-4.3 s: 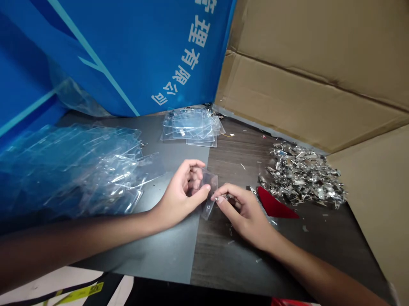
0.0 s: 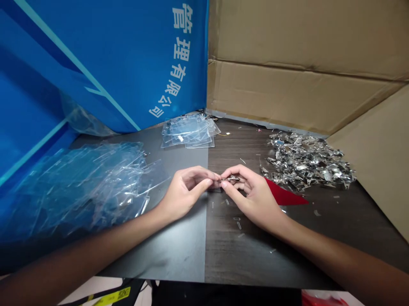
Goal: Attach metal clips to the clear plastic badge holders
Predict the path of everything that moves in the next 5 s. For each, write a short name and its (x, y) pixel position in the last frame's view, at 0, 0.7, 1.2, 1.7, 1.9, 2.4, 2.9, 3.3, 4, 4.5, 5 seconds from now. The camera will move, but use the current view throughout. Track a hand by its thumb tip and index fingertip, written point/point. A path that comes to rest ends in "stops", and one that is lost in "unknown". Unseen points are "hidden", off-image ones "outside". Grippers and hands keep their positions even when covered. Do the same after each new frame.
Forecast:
clear plastic badge holder: (203, 181) (204, 182) (203, 182) (204, 187) (205, 187) (200, 156) (197, 127) hidden hidden hidden hidden
metal badge clip: (228, 179) (227, 183) (226, 184) (224, 188) (224, 188) (222, 158) hidden hidden hidden hidden hidden
clear plastic badge holder: hidden hidden hidden hidden hidden hidden hidden (157, 169) (187, 159) (212, 191) (205, 210)
metal badge clip: hidden hidden hidden hidden hidden hidden hidden hidden hidden (236, 175) (232, 192)
left hand: (217, 181)/(217, 184) (221, 185)/(217, 187) (222, 184)/(215, 188) (219, 183)/(213, 188) (221, 183)/(215, 186) (209, 147)/(206, 145) (188, 122)/(177, 104) (159, 185)/(166, 159) (190, 151)/(181, 154) (209, 174)/(204, 175) (214, 183)/(214, 181)
right hand: (221, 185)/(221, 182) (222, 188)/(220, 184) (222, 189)/(219, 187) (219, 190)/(218, 190) (219, 190)/(218, 188) (232, 170)/(231, 164) (282, 154)/(284, 153) (286, 154)/(286, 155) (286, 141)/(283, 143) (233, 170)/(233, 189) (215, 197)/(219, 201)

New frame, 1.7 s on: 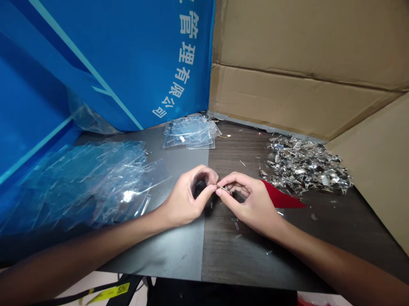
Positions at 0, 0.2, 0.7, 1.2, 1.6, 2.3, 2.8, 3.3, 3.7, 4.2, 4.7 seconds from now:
clear plastic badge holder: (204, 187) (204, 187) (200, 157) (199, 128) hidden hidden hidden hidden hidden hidden hidden
metal badge clip: (223, 189) (223, 189) (222, 160) hidden hidden hidden hidden hidden hidden hidden hidden
clear plastic badge holder: hidden hidden hidden hidden (158, 168) (188, 159) (211, 191) (204, 209) (210, 182) (209, 187) (205, 190)
metal badge clip: hidden hidden hidden hidden hidden hidden (235, 176) (231, 193) (241, 186) (236, 190) (234, 190)
left hand: (218, 184)/(212, 188) (220, 184)/(214, 186) (210, 148)/(207, 146) (190, 123)/(180, 105) (159, 184)/(167, 158) (191, 152)/(182, 154) (209, 175)/(204, 175) (214, 183)/(213, 181) (192, 161)/(195, 164) (211, 191)/(205, 163) (211, 193)/(204, 164)
right hand: (218, 191)/(218, 190) (218, 191)/(218, 188) (232, 171)/(231, 166) (281, 157)/(283, 157) (285, 158)/(285, 159) (285, 145)/(282, 147) (232, 171)/(232, 189) (214, 197)/(218, 202) (222, 183)/(226, 190) (218, 188)/(217, 197) (219, 191)/(217, 192)

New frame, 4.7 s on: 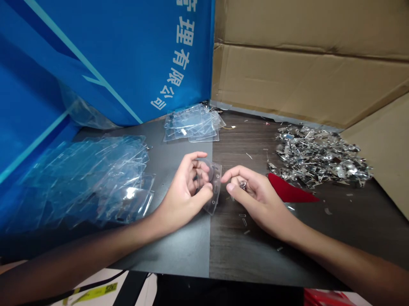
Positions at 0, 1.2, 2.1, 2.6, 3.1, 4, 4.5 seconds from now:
clear plastic badge holder: (210, 185) (211, 183) (210, 180) (210, 180) (211, 178) (210, 169) (208, 157)
metal badge clip: (242, 184) (223, 190) (229, 194) (231, 195) (229, 190) (229, 177) (234, 162)
left hand: (217, 189)/(208, 158) (217, 185)/(216, 157) (221, 186)/(210, 154) (221, 190)/(210, 154) (221, 188)/(210, 154) (206, 162)/(205, 167) (201, 149)/(197, 153)
right hand: (226, 186)/(223, 188) (216, 195)/(223, 206) (221, 198)/(220, 207) (221, 201)/(216, 204) (224, 192)/(221, 202) (229, 181)/(221, 184) (234, 171)/(227, 161)

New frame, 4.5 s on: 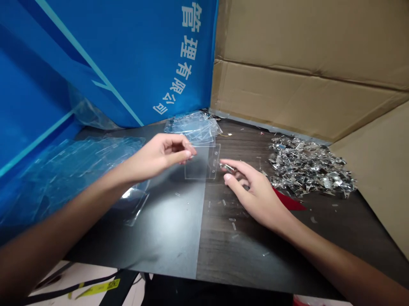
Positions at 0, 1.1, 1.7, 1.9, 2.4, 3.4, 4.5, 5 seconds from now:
clear plastic badge holder: (202, 162) (190, 127) hidden hidden hidden hidden hidden hidden
clear badge holder with clip: hidden hidden (140, 158) (140, 157) (184, 166) (218, 188) (175, 126) (185, 127)
left hand: (196, 155)/(192, 158) (170, 133)/(169, 129) (152, 153)/(158, 147) (153, 152)/(159, 146) (180, 152)/(178, 149) (204, 175)/(198, 172) (182, 106)/(180, 108) (141, 164)/(143, 150)
right hand: (226, 176)/(220, 167) (265, 155)/(266, 152) (279, 156)/(276, 156) (279, 155)/(276, 155) (259, 155)/(256, 156) (231, 175)/(221, 173) (261, 152)/(254, 154) (276, 155)/(279, 157)

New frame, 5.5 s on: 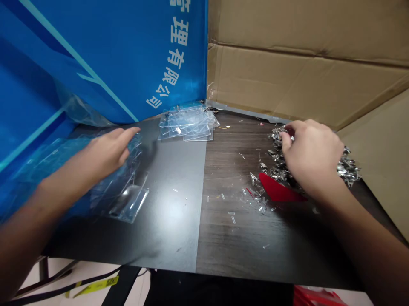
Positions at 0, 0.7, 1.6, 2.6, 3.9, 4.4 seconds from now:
clear plastic badge holder: (125, 162) (211, 187) (199, 184) (194, 181) (200, 182) (199, 181)
metal badge clip: hidden (227, 167) (220, 177) (223, 182) (212, 199) (213, 199)
left hand: (128, 145)/(136, 131) (209, 170)/(205, 162) (204, 186)/(205, 158) (206, 176)/(210, 162) (206, 196)/(206, 162) (207, 195)/(203, 163)
right hand: (281, 135)/(279, 138) (221, 172)/(228, 185) (213, 184)/(226, 187) (215, 182)/(216, 188) (206, 201)/(206, 218) (210, 200)/(209, 217)

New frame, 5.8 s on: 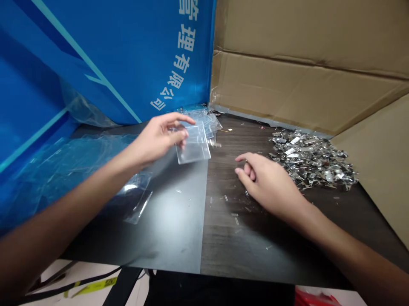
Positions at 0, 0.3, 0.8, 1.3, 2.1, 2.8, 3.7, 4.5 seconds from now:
clear plastic badge holder: (192, 143) (190, 103) (188, 114) stops
clear plastic badge holder: hidden hidden (135, 200) (140, 198) (205, 173) (196, 173) (198, 181) (202, 185)
metal badge clip: hidden hidden (252, 176) (246, 172) (231, 169) (220, 175) (216, 181) (224, 186)
left hand: (193, 133)/(194, 125) (186, 96)/(183, 94) (154, 177)/(163, 155) (139, 197)/(144, 186) (206, 170)/(193, 173) (200, 189)/(204, 169) (211, 188)/(204, 181) (207, 184)/(215, 187)
right hand: (240, 170)/(237, 165) (253, 172)/(252, 173) (259, 181)/(251, 178) (248, 175)/(243, 172) (225, 173)/(242, 172) (226, 177)/(214, 175) (221, 185)/(215, 187) (221, 188)/(216, 188)

